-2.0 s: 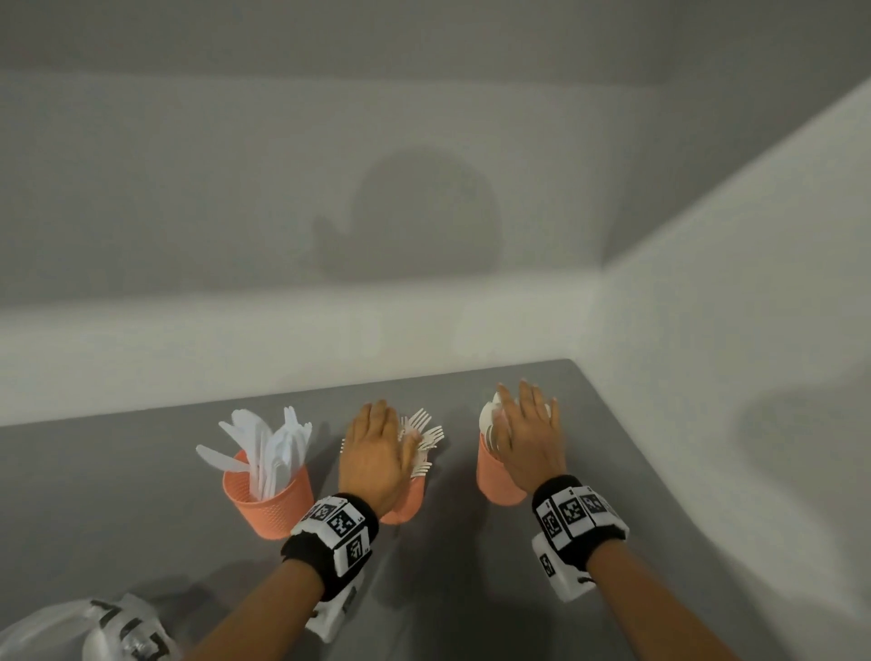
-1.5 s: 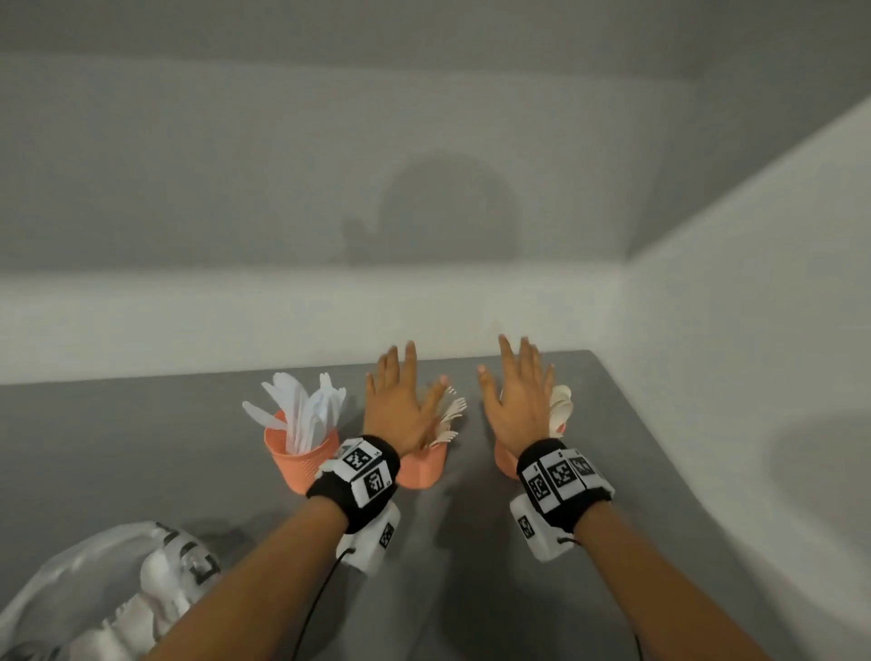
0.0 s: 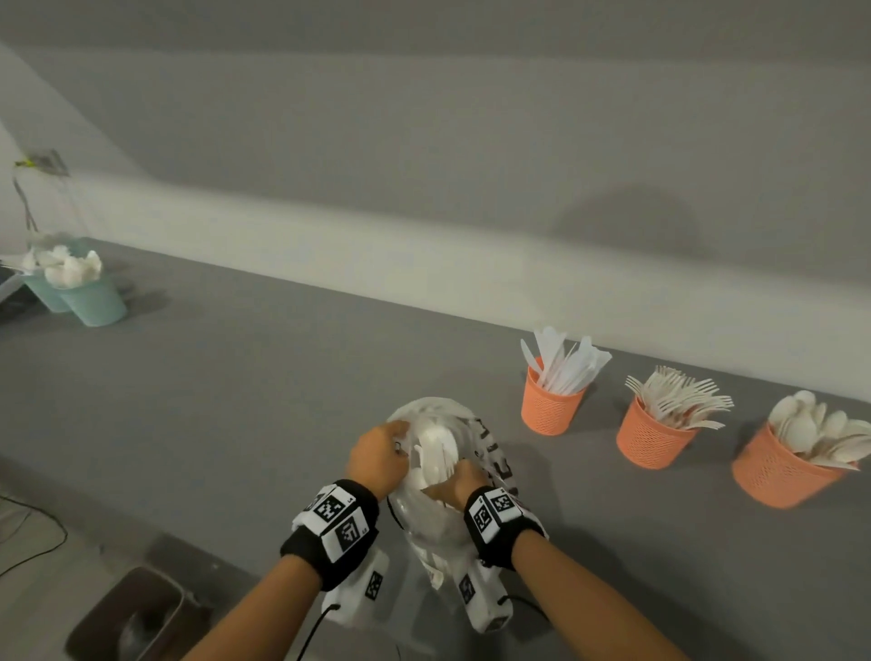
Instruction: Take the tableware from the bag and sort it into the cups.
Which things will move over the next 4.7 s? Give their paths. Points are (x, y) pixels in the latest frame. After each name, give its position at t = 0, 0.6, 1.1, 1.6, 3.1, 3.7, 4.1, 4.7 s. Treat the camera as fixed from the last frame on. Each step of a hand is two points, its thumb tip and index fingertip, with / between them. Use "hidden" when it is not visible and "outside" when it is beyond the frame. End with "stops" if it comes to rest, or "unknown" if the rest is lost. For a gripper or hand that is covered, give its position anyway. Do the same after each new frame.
translucent plastic bag with black print: (442, 484) (441, 480) (450, 491) (450, 430) stops
bunch of white plastic cutlery: (435, 457) (439, 446) (478, 417) (634, 371) (702, 404) (714, 412) stops
few white plastic knives: hidden hidden hidden hidden hidden (653, 342) (677, 338) (655, 366)
left hand: (393, 449)/(407, 420) (398, 434)/(391, 415) (417, 391)/(414, 394) (564, 386)/(597, 419) (690, 340)/(714, 373) (630, 288)/(657, 296) (711, 356)/(705, 356) (639, 320)/(662, 346)
right hand: (423, 492)/(447, 484) (435, 481)/(441, 466) (452, 413)/(459, 404) (610, 346)/(615, 348) (666, 411)/(665, 408) (687, 406)/(680, 403) (665, 407)/(671, 402) (668, 400)/(676, 415)

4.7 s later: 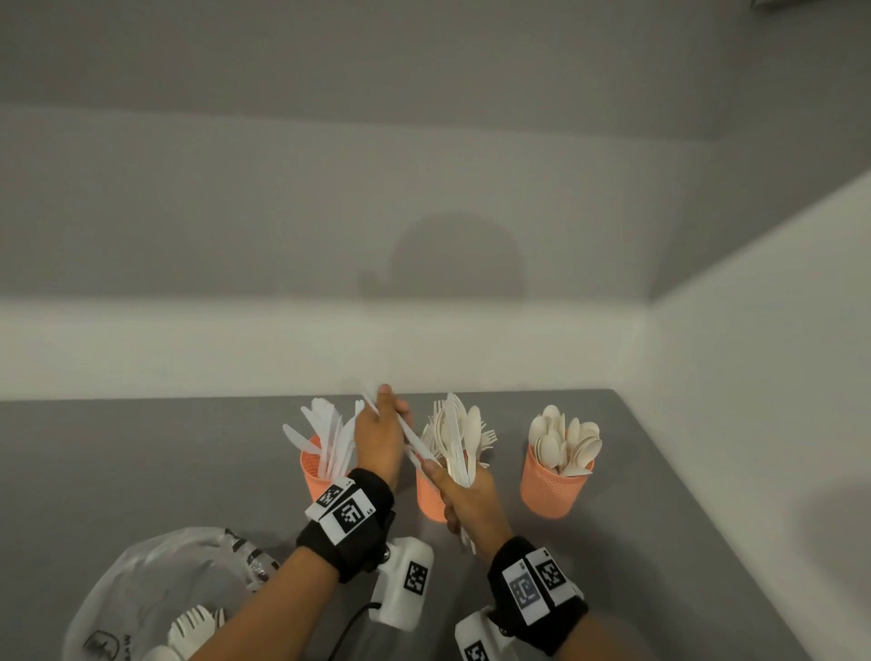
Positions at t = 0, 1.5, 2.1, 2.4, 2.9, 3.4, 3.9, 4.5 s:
bunch of white plastic cutlery: (460, 461) (447, 467) (445, 460) (443, 459) (449, 447) (473, 444) (456, 447) (479, 448)
few white plastic knives: (406, 429) (274, 351) (322, 424) (325, 422) hidden hidden hidden hidden
few white plastic forks: hidden hidden hidden hidden hidden (394, 413) (421, 439) (390, 419)
left hand: (382, 383)/(407, 406) (289, 322)/(306, 359) (330, 395)/(331, 408) (336, 415)/(337, 427) (447, 408)/(445, 420) (395, 379)/(413, 376) (442, 385)/(445, 428) (410, 373)/(411, 398)
right hand: (425, 462)/(435, 475) (431, 448)/(420, 449) (436, 436)/(420, 455) (431, 436)/(417, 452) (441, 430)/(422, 438) (469, 429)/(451, 444) (455, 416)/(424, 442) (477, 423)/(445, 447)

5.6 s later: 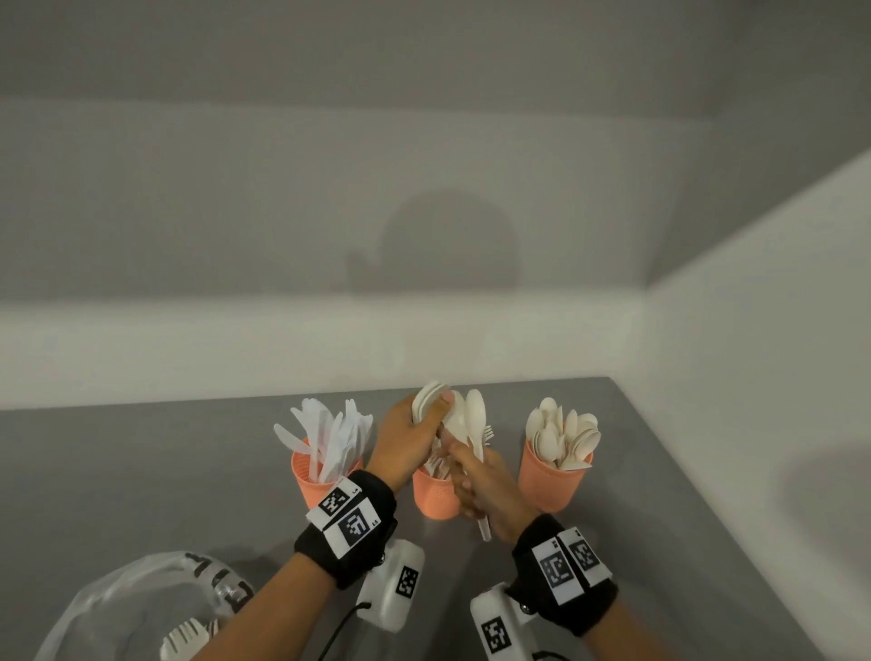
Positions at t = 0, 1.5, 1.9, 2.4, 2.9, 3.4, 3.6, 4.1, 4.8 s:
translucent plastic bag with black print: (139, 609) (139, 609) (139, 609) (139, 609) (139, 609) (139, 609) outside (245, 647) outside
bunch of white plastic cutlery: (472, 452) (591, 417) (568, 426) hidden hidden hidden hidden hidden hidden
few white plastic forks: (426, 420) (445, 389) (444, 421) hidden hidden hidden hidden hidden hidden
bunch of white plastic cutlery: hidden hidden hidden hidden outside outside outside outside (162, 645)
left hand: (448, 389)/(448, 410) (448, 377)/(452, 360) (444, 405)/(453, 384) (457, 432)/(446, 402) (494, 443)/(454, 407) (321, 417)/(313, 392) (172, 500)/(184, 485) outside/(154, 608) (74, 652)/(94, 589)
right hand: (443, 432)/(440, 456) (588, 406)/(581, 395) (579, 417)/(555, 395) (549, 421)/(546, 401) (545, 427)/(537, 420) (356, 427)/(343, 416) (192, 571)/(178, 559) outside outside

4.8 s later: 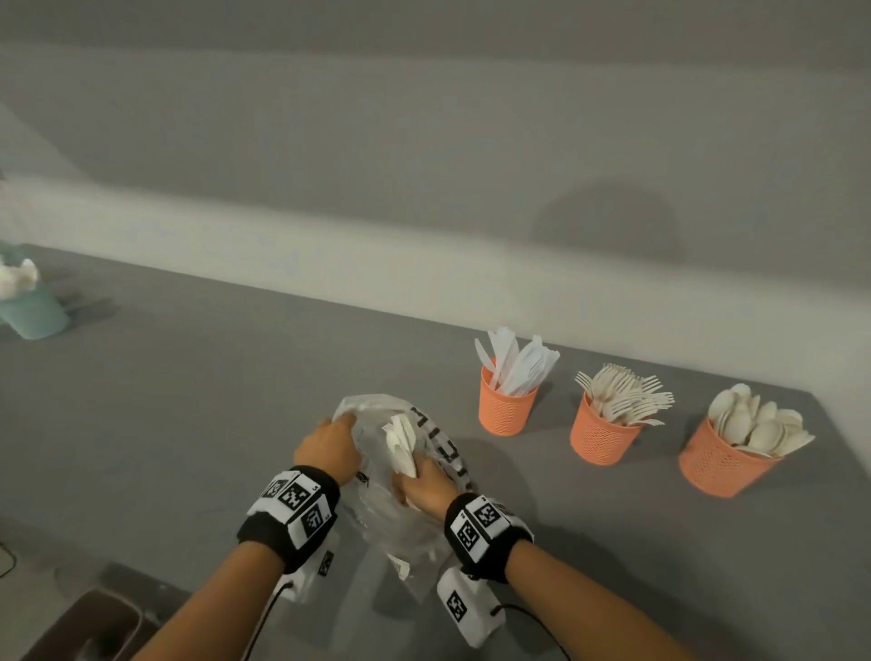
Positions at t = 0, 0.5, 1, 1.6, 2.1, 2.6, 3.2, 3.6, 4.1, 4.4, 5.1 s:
translucent plastic bag with black print: (395, 488) (399, 468) (362, 442) stops
bunch of white plastic cutlery: (404, 457) (501, 380) (639, 357) (664, 388) (633, 372) (666, 387) (630, 395) (622, 389) (619, 387) (630, 395) (660, 397)
white plastic knife: hidden hidden hidden hidden hidden (622, 360) (526, 288) (505, 340) hidden hidden hidden
few white plastic forks: hidden hidden hidden hidden hidden hidden hidden hidden hidden (601, 360) (575, 367)
left hand: (348, 442)/(354, 411) (368, 386)/(366, 389) (541, 384)/(574, 421) (695, 383)/(669, 386) (638, 359)/(636, 360) (635, 323)/(642, 345) (516, 240)/(512, 231) (503, 323)/(505, 307) (566, 331)/(563, 323) (610, 355)/(606, 370) (571, 328)/(584, 326)
right hand: (396, 477)/(388, 470) (473, 364)/(481, 371) (607, 342)/(613, 336) (621, 401)/(633, 415) (610, 402)/(607, 393) (637, 377)/(617, 386) (607, 383)/(585, 383) (608, 379)/(584, 380) (603, 377)/(582, 383) (620, 377)/(600, 402) (649, 398)/(627, 395)

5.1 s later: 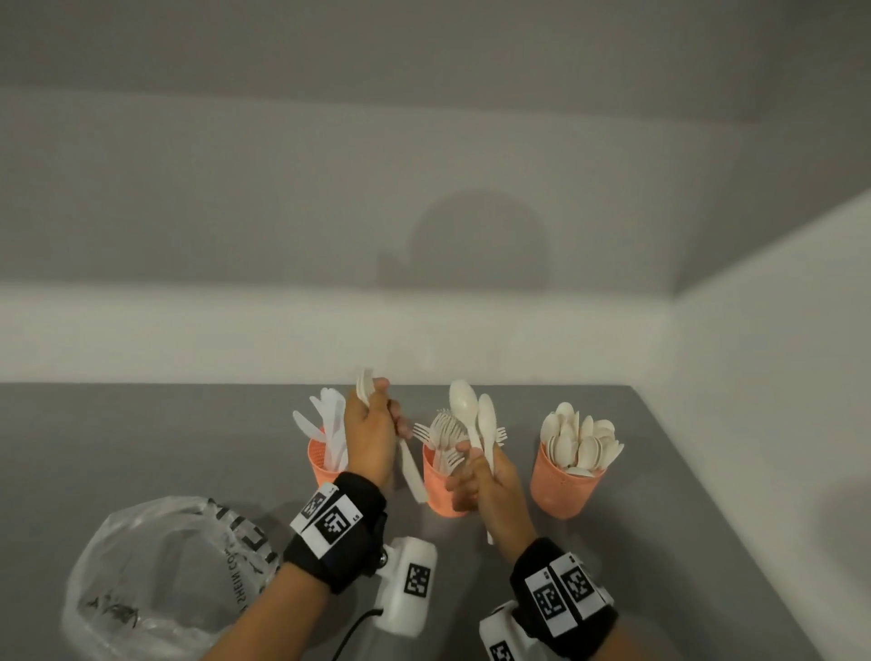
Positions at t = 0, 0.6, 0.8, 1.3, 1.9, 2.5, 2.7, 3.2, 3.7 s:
bunch of white plastic cutlery: (478, 450) (469, 459) (483, 498) (557, 466) (620, 422) (583, 434) hidden hidden hidden
few white plastic forks: (391, 433) (424, 457) (421, 457) (457, 490) (427, 403) (450, 428) hidden hidden hidden
left hand: (381, 389)/(393, 385) (462, 394)/(452, 408) (473, 425)/(467, 444) (475, 438)/(487, 444) (415, 381)/(423, 370) (452, 414)/(455, 407) (450, 408)/(450, 398) (489, 439)/(465, 401) (487, 430)/(448, 408)
right hand: (473, 449)/(452, 449) (454, 447)/(439, 442) (462, 456)/(447, 502) (555, 442)/(537, 435) (627, 416)/(628, 398) (589, 426)/(569, 410) (574, 423)/(564, 408) (546, 431)/(550, 423) (561, 426)/(564, 415)

